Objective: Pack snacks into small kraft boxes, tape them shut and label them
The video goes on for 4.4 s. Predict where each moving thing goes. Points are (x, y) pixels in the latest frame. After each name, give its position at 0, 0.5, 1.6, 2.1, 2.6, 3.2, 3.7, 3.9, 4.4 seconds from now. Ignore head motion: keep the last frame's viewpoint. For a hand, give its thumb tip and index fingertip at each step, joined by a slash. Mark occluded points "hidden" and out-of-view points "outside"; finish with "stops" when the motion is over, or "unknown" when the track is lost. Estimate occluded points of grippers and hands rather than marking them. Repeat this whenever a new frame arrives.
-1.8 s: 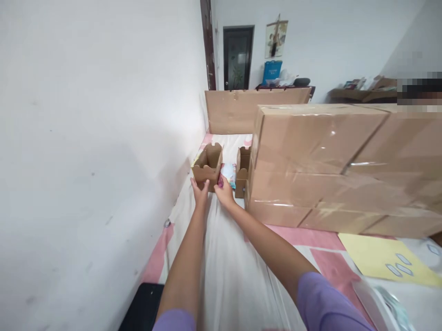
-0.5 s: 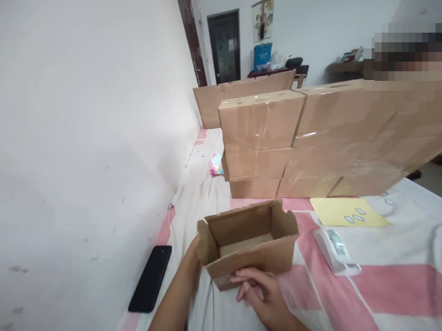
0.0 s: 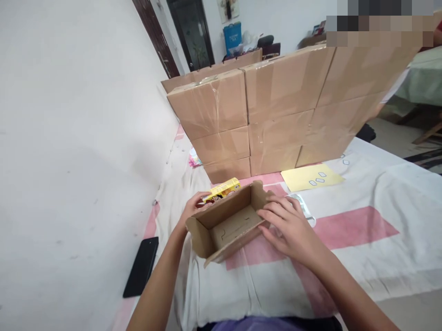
small kraft box: (227, 222) (232, 242) (235, 223) (221, 223) (219, 219) (227, 212) (233, 208) (233, 208) (234, 213)
yellow snack carton: (221, 191) (237, 207) (228, 214) (224, 214) (224, 214) (224, 214) hidden hidden hidden
left hand: (210, 203)/(208, 194) (205, 227)/(197, 219) (212, 223)/(212, 215) (201, 231)/(211, 214) (189, 220)/(200, 213) (218, 229)/(225, 214) (229, 228)/(227, 207) (232, 233)/(231, 207) (233, 230)/(230, 204)
right hand: (263, 223)/(257, 218) (266, 223)/(259, 221) (265, 225)/(259, 217) (253, 229)/(250, 212) (253, 225)/(253, 223) (251, 212)/(248, 192) (253, 209)/(251, 185) (251, 208)/(249, 187) (319, 208)/(315, 213)

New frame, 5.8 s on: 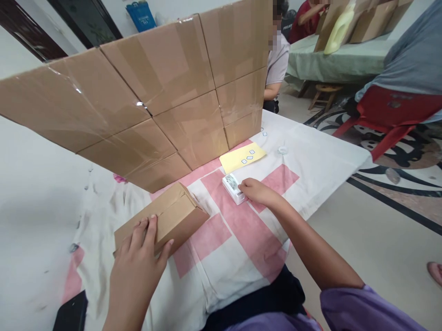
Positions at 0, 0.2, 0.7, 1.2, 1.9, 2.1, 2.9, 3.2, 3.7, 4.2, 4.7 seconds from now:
small kraft box: (166, 221) (167, 219) (165, 218) (165, 218) (165, 214) (164, 215) (151, 218) (146, 218) (152, 217) stops
piece of clear tape: hidden hidden hidden (243, 193) (244, 193) (245, 194) (156, 209) (160, 209) (161, 207) stops
left hand: (167, 238)/(154, 214) (168, 238)/(155, 214) (170, 236)/(155, 214) (172, 236)/(155, 213) (175, 235)/(156, 212) (171, 236)/(155, 211) (166, 232)/(157, 216) (165, 228)/(154, 214) (166, 230)/(156, 212) (169, 225)/(158, 205) (170, 226)/(157, 205)
right hand: (240, 187)/(245, 192) (242, 189)/(247, 195) (245, 192)/(248, 199) (245, 195)/(250, 203) (244, 196)/(248, 204) (246, 198)/(248, 204) (163, 209)/(162, 207) (163, 210)/(158, 184) (167, 208)/(164, 184) (164, 209)/(167, 184) (165, 208)/(170, 183)

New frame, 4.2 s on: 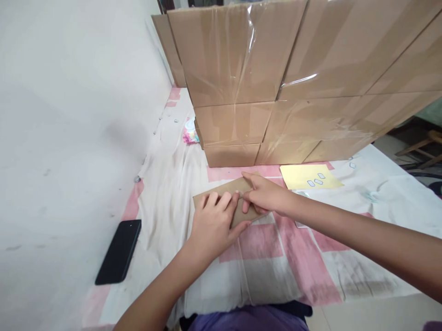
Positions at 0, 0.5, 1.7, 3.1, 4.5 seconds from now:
small kraft box: (230, 200) (230, 199) (232, 198) (240, 197) (238, 204)
yellow label sheet: (310, 177) (310, 177) (310, 177) (310, 177) (299, 179)
piece of clear tape: (239, 193) (239, 192) (241, 193) hidden (232, 203)
left hand: (249, 221)/(239, 193) (249, 221)/(239, 192) (247, 220)/(239, 196) (241, 216)/(250, 199) (334, 200)/(333, 190)
right hand: (244, 200)/(243, 173) (246, 200)/(247, 173) (247, 197)/(238, 174) (340, 199)/(328, 193) (331, 187)/(329, 183)

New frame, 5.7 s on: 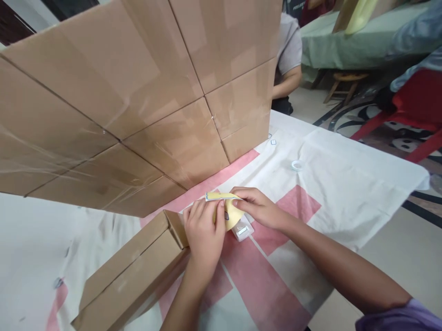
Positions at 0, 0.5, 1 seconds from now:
yellow label sheet: (227, 207) (237, 184) (237, 184)
blue-edged white label sticker: (215, 198) (194, 243) (185, 250)
left hand: (221, 204)/(223, 206) (187, 246)/(194, 246) (175, 279)/(136, 260)
right hand: (231, 201)/(238, 211) (258, 172)/(265, 162) (191, 242)/(198, 250)

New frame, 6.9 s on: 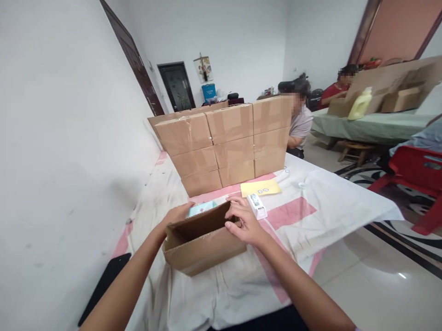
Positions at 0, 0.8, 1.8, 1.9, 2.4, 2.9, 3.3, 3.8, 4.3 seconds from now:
small kraft box: (206, 239) (207, 253) (206, 245) (205, 242) (191, 230) (189, 242) (187, 234) (182, 233) (196, 247)
light blue and pink snack pouch: (202, 209) (204, 220) (212, 229) (209, 236) (208, 232) (203, 226) (183, 226) (178, 234) (198, 243)
left hand: (196, 217)/(195, 208) (189, 239)/(193, 214) (195, 230)/(204, 221) (195, 230)/(206, 227) (192, 248)/(197, 225) (183, 237)/(192, 231) (171, 258)/(172, 256) (165, 256)/(166, 256) (176, 256)/(178, 255)
right hand: (225, 223)/(226, 222) (225, 225)/(229, 227) (237, 222)/(243, 228) (238, 223)/(242, 229) (212, 218)/(221, 212) (199, 235)/(189, 224) (198, 232)/(188, 215) (189, 228)/(187, 223) (221, 240)/(211, 231)

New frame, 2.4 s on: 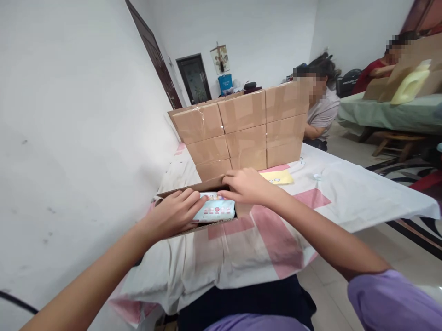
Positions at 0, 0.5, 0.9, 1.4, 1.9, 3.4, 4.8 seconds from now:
small kraft box: (200, 204) (198, 215) (198, 210) (193, 209) (205, 220) (212, 218) (212, 218)
light blue and pink snack pouch: (215, 208) (212, 204) (195, 204) (191, 211) (206, 217) hidden hidden
left hand: (200, 219)/(206, 202) (194, 211)/(202, 207) (184, 226)/(185, 226) (179, 225)/(180, 225) (188, 225)/(189, 224) (211, 227)/(202, 211) (211, 227)/(202, 211)
right hand: (219, 196)/(227, 192) (207, 210)/(199, 201) (207, 210)/(199, 195) (200, 206)/(198, 202) (226, 216)/(219, 209) unknown

